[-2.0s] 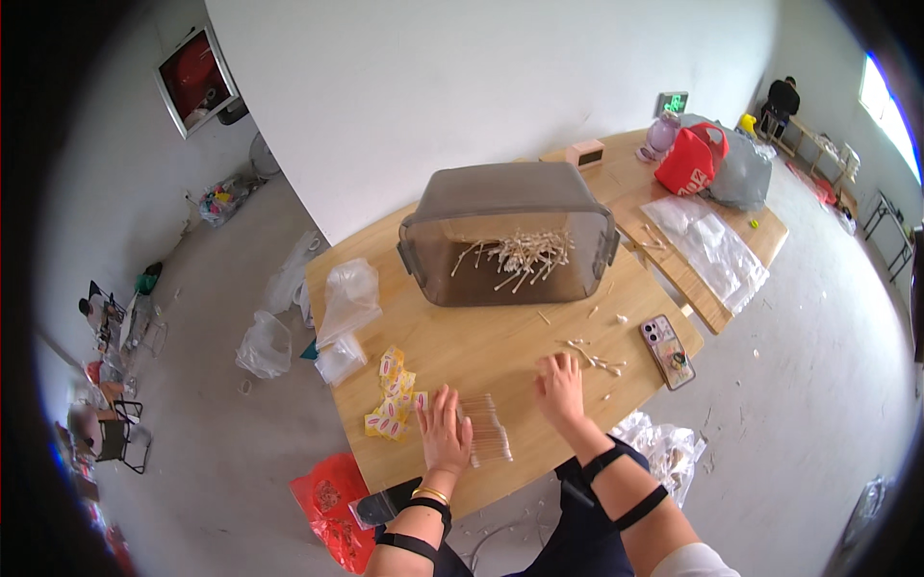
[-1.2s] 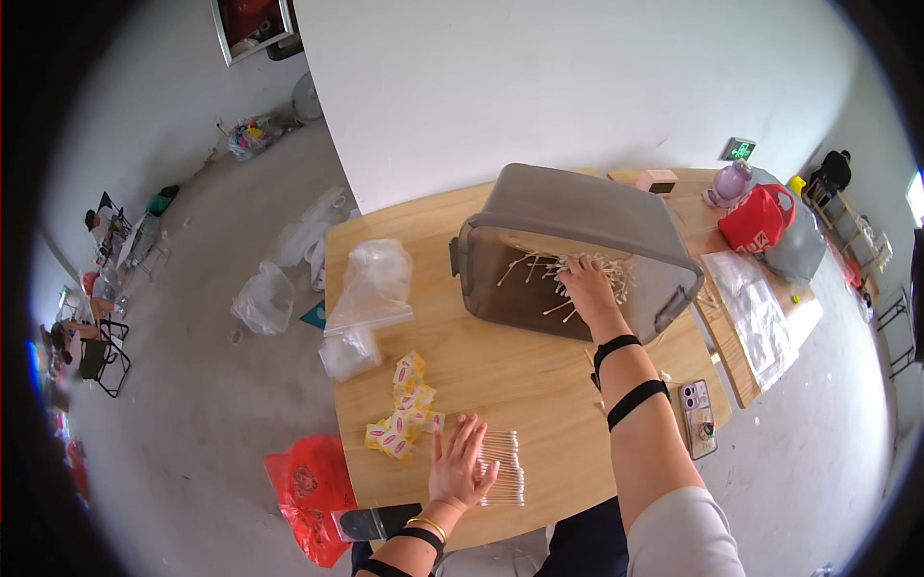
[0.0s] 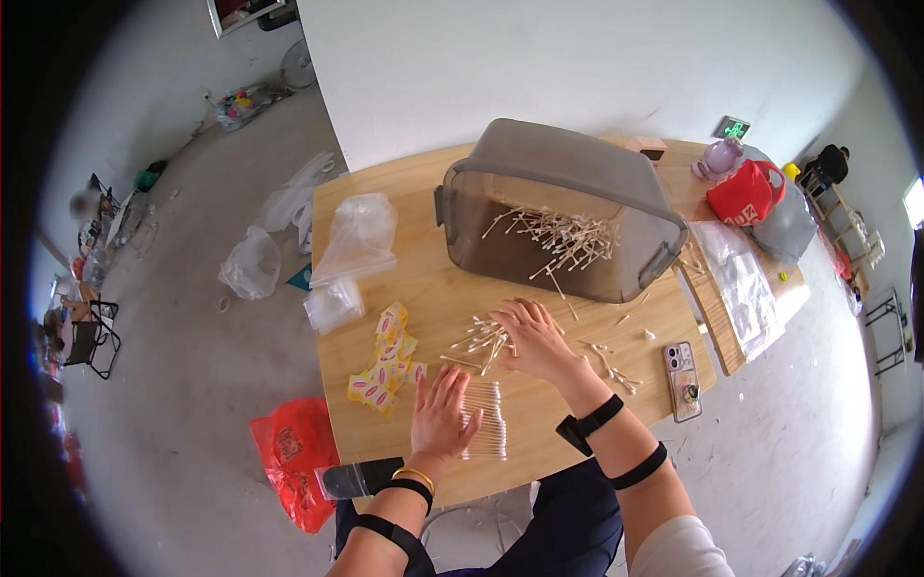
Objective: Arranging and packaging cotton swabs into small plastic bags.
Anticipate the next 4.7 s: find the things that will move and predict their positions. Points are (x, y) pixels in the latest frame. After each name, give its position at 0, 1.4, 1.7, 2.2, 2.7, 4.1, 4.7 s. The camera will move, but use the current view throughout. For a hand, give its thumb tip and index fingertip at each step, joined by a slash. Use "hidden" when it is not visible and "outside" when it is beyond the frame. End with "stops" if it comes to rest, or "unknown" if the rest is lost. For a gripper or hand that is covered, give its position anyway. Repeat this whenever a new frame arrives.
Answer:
handful of cotton swabs: (485, 339) (479, 361) (491, 360) (494, 354) (503, 354) (488, 360) (492, 365)
right hand: (503, 352)/(494, 315) (491, 375)/(484, 347) (510, 381)/(515, 327) (510, 375)/(506, 326) (532, 364)/(533, 353) (544, 321)/(545, 315) (548, 369)/(537, 358)

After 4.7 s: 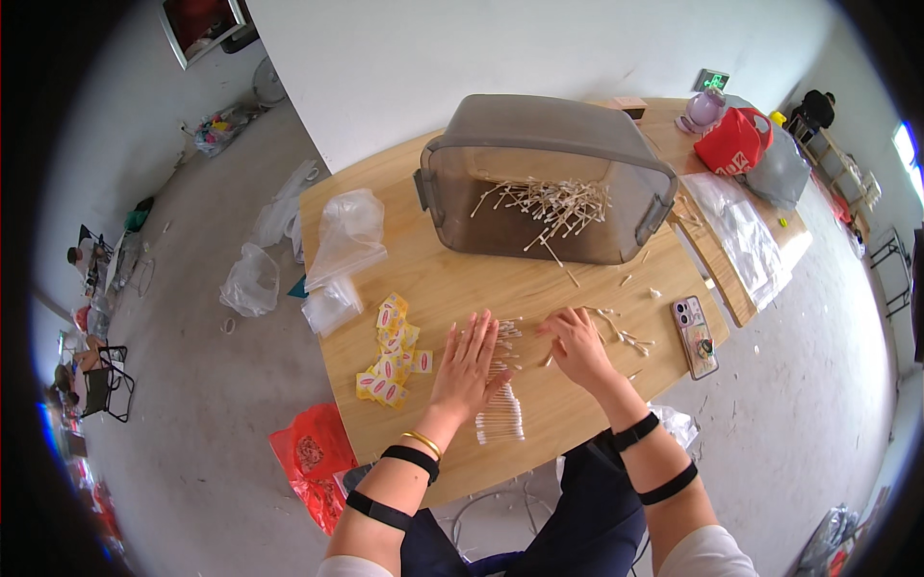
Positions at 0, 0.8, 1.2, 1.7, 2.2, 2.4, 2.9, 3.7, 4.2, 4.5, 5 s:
handful of cotton swabs: (498, 343) (492, 335) (486, 334) (489, 329) (482, 332) (479, 334) (481, 328) (478, 324) (473, 322) (474, 315) (474, 304)
left hand: (512, 370)/(490, 320) (496, 360)/(462, 309) (503, 354)/(479, 303) (514, 344)/(483, 298) (503, 363)/(488, 319) (502, 383)/(491, 334) (507, 354)/(486, 303) (503, 373)/(483, 320) (505, 357)/(485, 307) unknown
right hand: (556, 340)/(544, 330) (518, 302)/(513, 298) (494, 305)/(486, 300) (538, 332)/(544, 308) (533, 333)/(541, 307) (529, 333)/(540, 309) unknown

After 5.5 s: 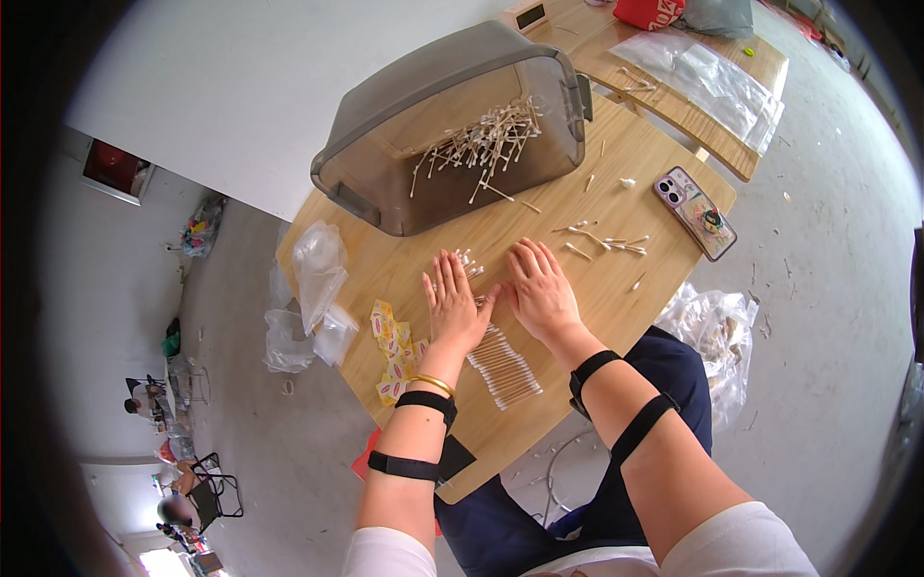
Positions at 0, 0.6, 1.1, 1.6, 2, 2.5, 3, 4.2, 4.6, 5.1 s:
left hand: (496, 287)/(451, 251) (502, 312)/(464, 265) (490, 297)/(454, 252) (482, 318)/(439, 276) (490, 306)/(448, 273) (438, 301)/(422, 280) (423, 288)/(410, 271) (484, 372)/(445, 348) (512, 405)/(484, 375) (521, 400)/(486, 372)
right hand: (505, 283)/(512, 252) (507, 282)/(512, 252) (505, 283)/(511, 254) (508, 282)/(513, 253) (508, 279)/(513, 252) (461, 274)/(457, 253) (460, 246)/(453, 229) (542, 329)/(536, 302) (547, 327)/(538, 305) (530, 362)/(511, 350)

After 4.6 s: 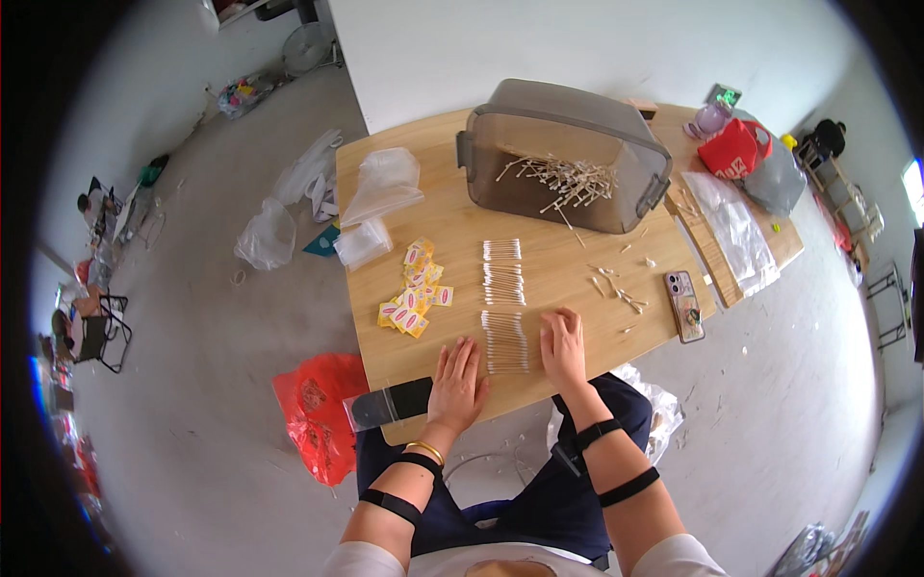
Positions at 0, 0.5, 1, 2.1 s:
left hand: (484, 381)/(475, 344) (493, 380)/(479, 342) (522, 386)/(503, 345) (519, 384)/(500, 342)
right hand: (545, 330)/(547, 311) (517, 351)/(509, 334) (523, 349)/(511, 337) (518, 379)/(523, 338)

